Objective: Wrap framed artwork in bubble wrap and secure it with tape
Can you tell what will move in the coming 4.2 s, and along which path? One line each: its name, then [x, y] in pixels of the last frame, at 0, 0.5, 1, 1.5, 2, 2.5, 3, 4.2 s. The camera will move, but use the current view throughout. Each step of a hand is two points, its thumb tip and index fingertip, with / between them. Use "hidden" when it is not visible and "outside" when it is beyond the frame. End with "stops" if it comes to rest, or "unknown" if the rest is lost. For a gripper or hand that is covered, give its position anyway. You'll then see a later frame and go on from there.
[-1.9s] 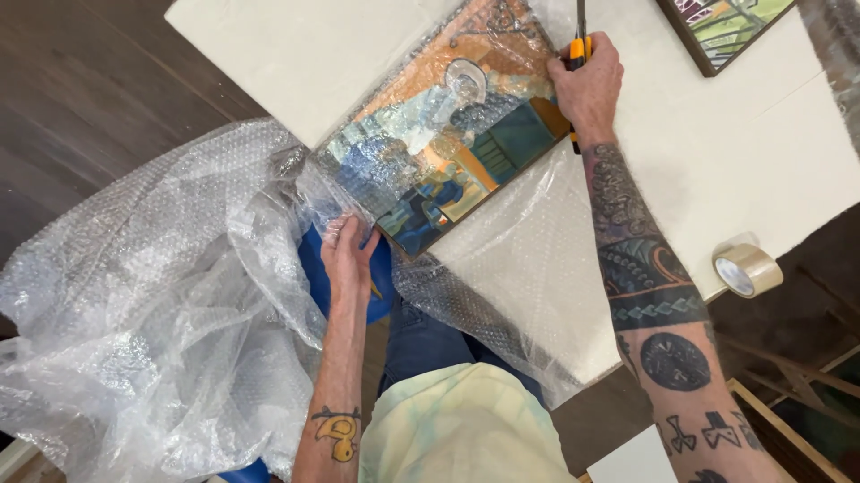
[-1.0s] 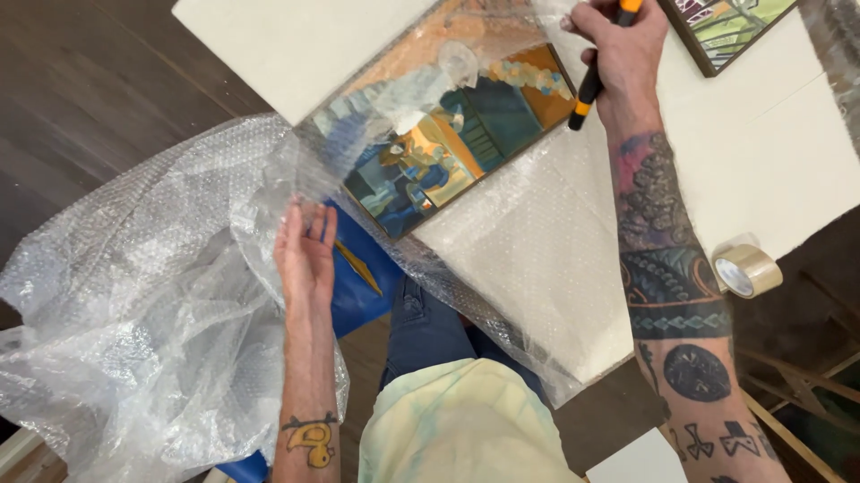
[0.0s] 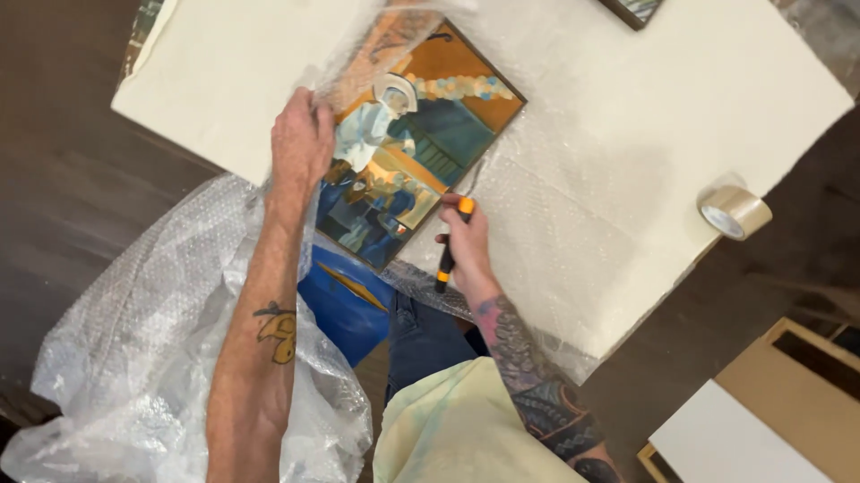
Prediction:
framed orange and blue painting: [403, 141] [407, 141] [406, 138] [446, 182] [450, 178] [444, 171] [442, 177] [428, 170]
black and orange utility knife: [454, 239] [456, 234] [457, 224] [502, 266] [489, 257] [545, 215] [583, 148] [637, 192]
bubble wrap sheet: [464, 181] [464, 181] [470, 183] [467, 189] [511, 211] [495, 211] [491, 208] [513, 211]
left hand: [323, 105]/[320, 115] [316, 97]/[315, 109] [299, 86]/[296, 95] [275, 71]/[274, 79] [396, 194]/[399, 182] [470, 270]/[475, 225] [406, 312]/[409, 299] [533, 194]/[560, 177]
right hand: [443, 214]/[445, 200] [442, 199]/[458, 199] [437, 194]/[460, 194] [480, 241]/[504, 238] [473, 231]/[486, 233] [519, 183]/[549, 177] [561, 119]/[583, 125] [616, 193]/[637, 190]

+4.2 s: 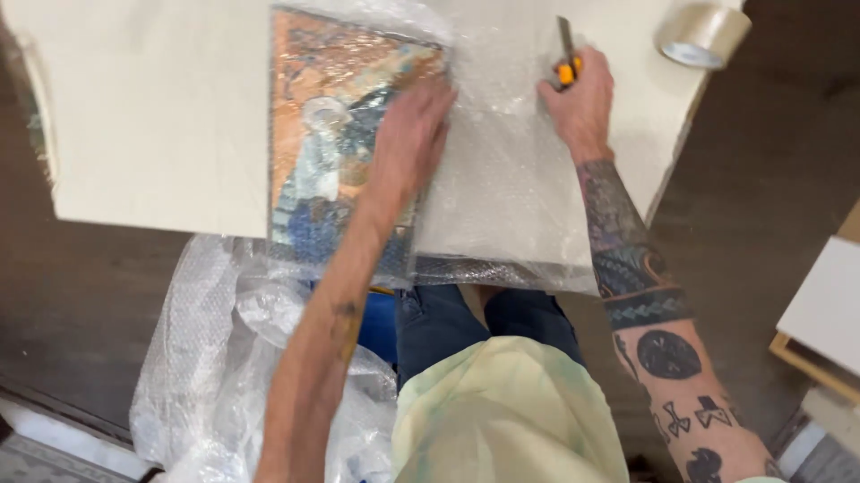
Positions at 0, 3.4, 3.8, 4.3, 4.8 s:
black and orange utility knife: [568, 70] [510, 190] [513, 177] [517, 170] [511, 144]
bubble wrap sheet: [437, 154] [484, 154] [483, 161] [475, 165] [466, 167]
left hand: [443, 127]/[457, 95] [497, 82]/[527, 65] [503, 78]/[535, 91] [494, 89]/[527, 105] [491, 83]/[526, 102]
right hand: [547, 82]/[567, 67] [498, 196]/[516, 174] [501, 188]/[518, 165] [505, 179]/[525, 154] [499, 152]/[520, 131]

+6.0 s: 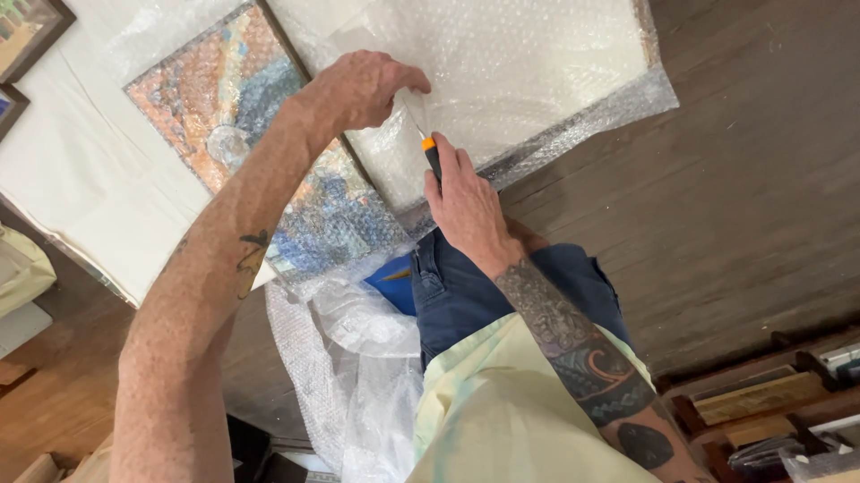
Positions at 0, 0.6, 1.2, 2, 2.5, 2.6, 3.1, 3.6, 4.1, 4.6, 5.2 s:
black and orange utility knife: [431, 154] [498, 261] [513, 237] [472, 205] [518, 266] [519, 257] [541, 195] [575, 240] [470, 206] [464, 202] [460, 187]
bubble wrap sheet: [376, 127] [378, 135] [377, 142] [376, 157] [371, 143] [371, 143] [370, 132] [369, 141] [360, 134] [355, 129] [351, 131]
left hand: [383, 95]/[422, 85] [382, 93]/[430, 79] [467, 218]/[453, 209] [488, 233]/[483, 227] [507, 255]/[496, 241] [473, 226]/[473, 217] [434, 152]/[457, 131] [443, 173]/[475, 154] [423, 155]/[472, 147] [425, 154]/[470, 140] [423, 158]/[471, 139]
right hand: [426, 174]/[432, 136] [496, 278]/[501, 248] [502, 250]/[511, 213] [465, 224]/[473, 188] [509, 278]/[517, 245] [508, 271]/[518, 237] [516, 176]/[537, 183] [552, 229]/[563, 238] [463, 218]/[469, 189] [459, 214]/[464, 184] [456, 201]/[460, 171]

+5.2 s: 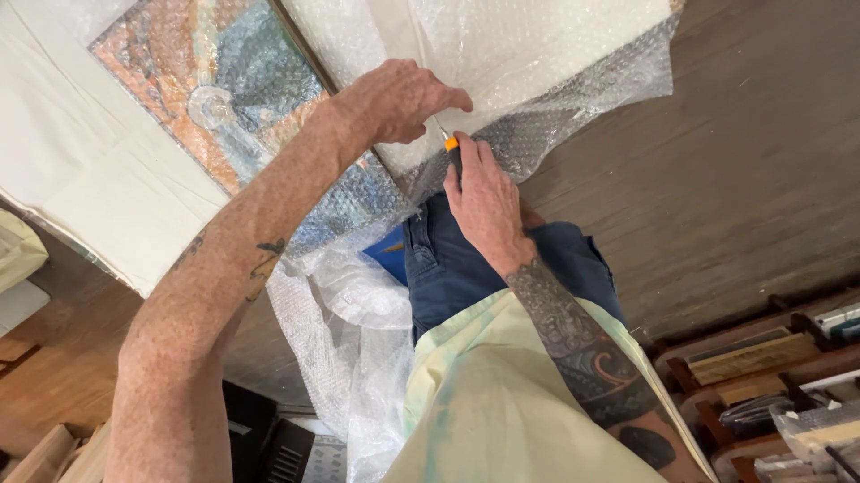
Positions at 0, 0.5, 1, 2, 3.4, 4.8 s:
black and orange utility knife: [454, 153] [511, 244] [505, 220] [477, 189] [498, 220] [521, 296]
bubble wrap sheet: [336, 94] [340, 97] [350, 95] [347, 95] [328, 101] [291, 113]
left hand: [414, 123]/[466, 100] [423, 148]/[482, 115] [465, 149]/[488, 151] [447, 163]/[487, 145] [466, 184]/[488, 170] [426, 208]/[472, 199]
right hand: [450, 168]/[454, 136] [510, 257]/[516, 231] [498, 230]/[501, 200] [475, 202]/[477, 175] [495, 234]/[497, 214] [466, 291]/[490, 266]

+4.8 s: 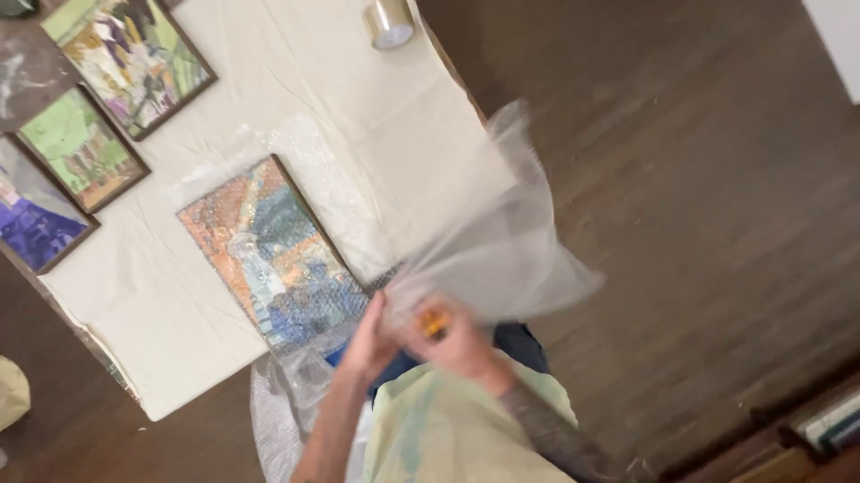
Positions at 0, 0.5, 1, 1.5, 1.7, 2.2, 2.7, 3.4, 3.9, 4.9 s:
framed orange and blue painting: [275, 252] [275, 252] [275, 252] [275, 252] [275, 252] [289, 245] [283, 248] [293, 259] [298, 236] [307, 240]
black and orange utility knife: [433, 323] [373, 313] [280, 187] [256, 42] [227, 44] [261, 55] stops
bubble wrap sheet: [289, 241] [289, 241] [289, 241] [289, 241] [289, 241] [299, 231] [293, 233] [295, 247] [295, 221] [302, 215]
bubble wrap offcut: [490, 241] [41, 215] outside [46, 203] stops
left hand: [378, 284]/[413, 283] outside outside [81, 190]/[40, 192] [203, 276]/[185, 279] [278, 293]/[238, 302] [277, 298]/[239, 301] [305, 304]/[284, 316] [285, 287]/[277, 282] [257, 242]/[252, 211]
right hand: [404, 334]/[417, 312] [372, 327]/[390, 313] [301, 199]/[307, 191] [294, 57]/[280, 22] [271, 72]/[263, 39] [343, 257]/[350, 231] [323, 253]/[340, 231] [310, 219]/[320, 215] [276, 199]/[278, 192] [313, 199]/[315, 190]

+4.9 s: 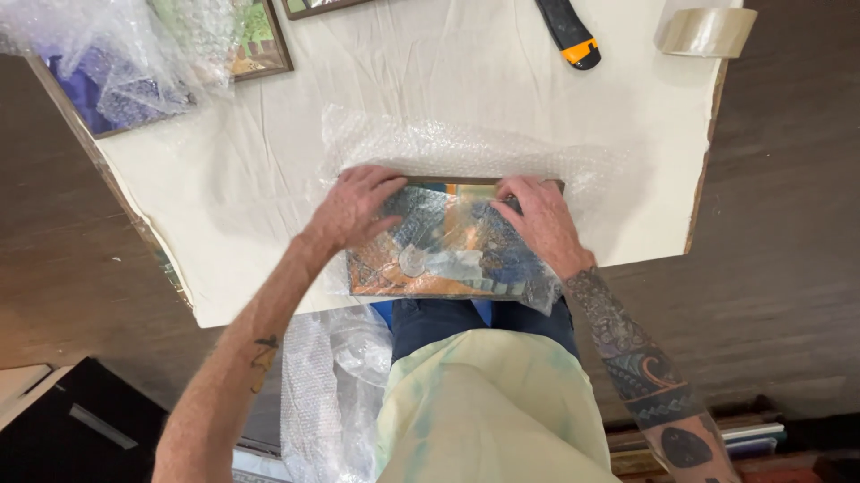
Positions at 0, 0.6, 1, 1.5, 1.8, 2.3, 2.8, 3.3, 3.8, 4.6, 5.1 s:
bubble wrap sheet: [460, 208] [449, 207] [450, 221] [454, 232] [455, 236] [456, 234] [459, 233] [455, 230] [451, 229] [455, 210] [448, 213]
left hand: [401, 220]/[407, 182] [403, 213]/[403, 214] [410, 211]/[409, 211] [391, 207]/[387, 206] [384, 211]/[379, 214] [374, 225]/[367, 217] [368, 214]/[359, 208] [360, 209]/[354, 208] [350, 226]/[346, 223] [354, 195]/[346, 192] [348, 199]/[338, 188]
right hand: [490, 207]/[498, 199] [488, 166]/[493, 131] [479, 203]/[475, 192] [510, 238]/[525, 214] [535, 249]/[556, 224] [556, 244]/[576, 212] [588, 210]/[579, 193] [591, 218]/[596, 211] [554, 231]/[571, 214] [554, 186]/[560, 182] [551, 176]/[559, 165]

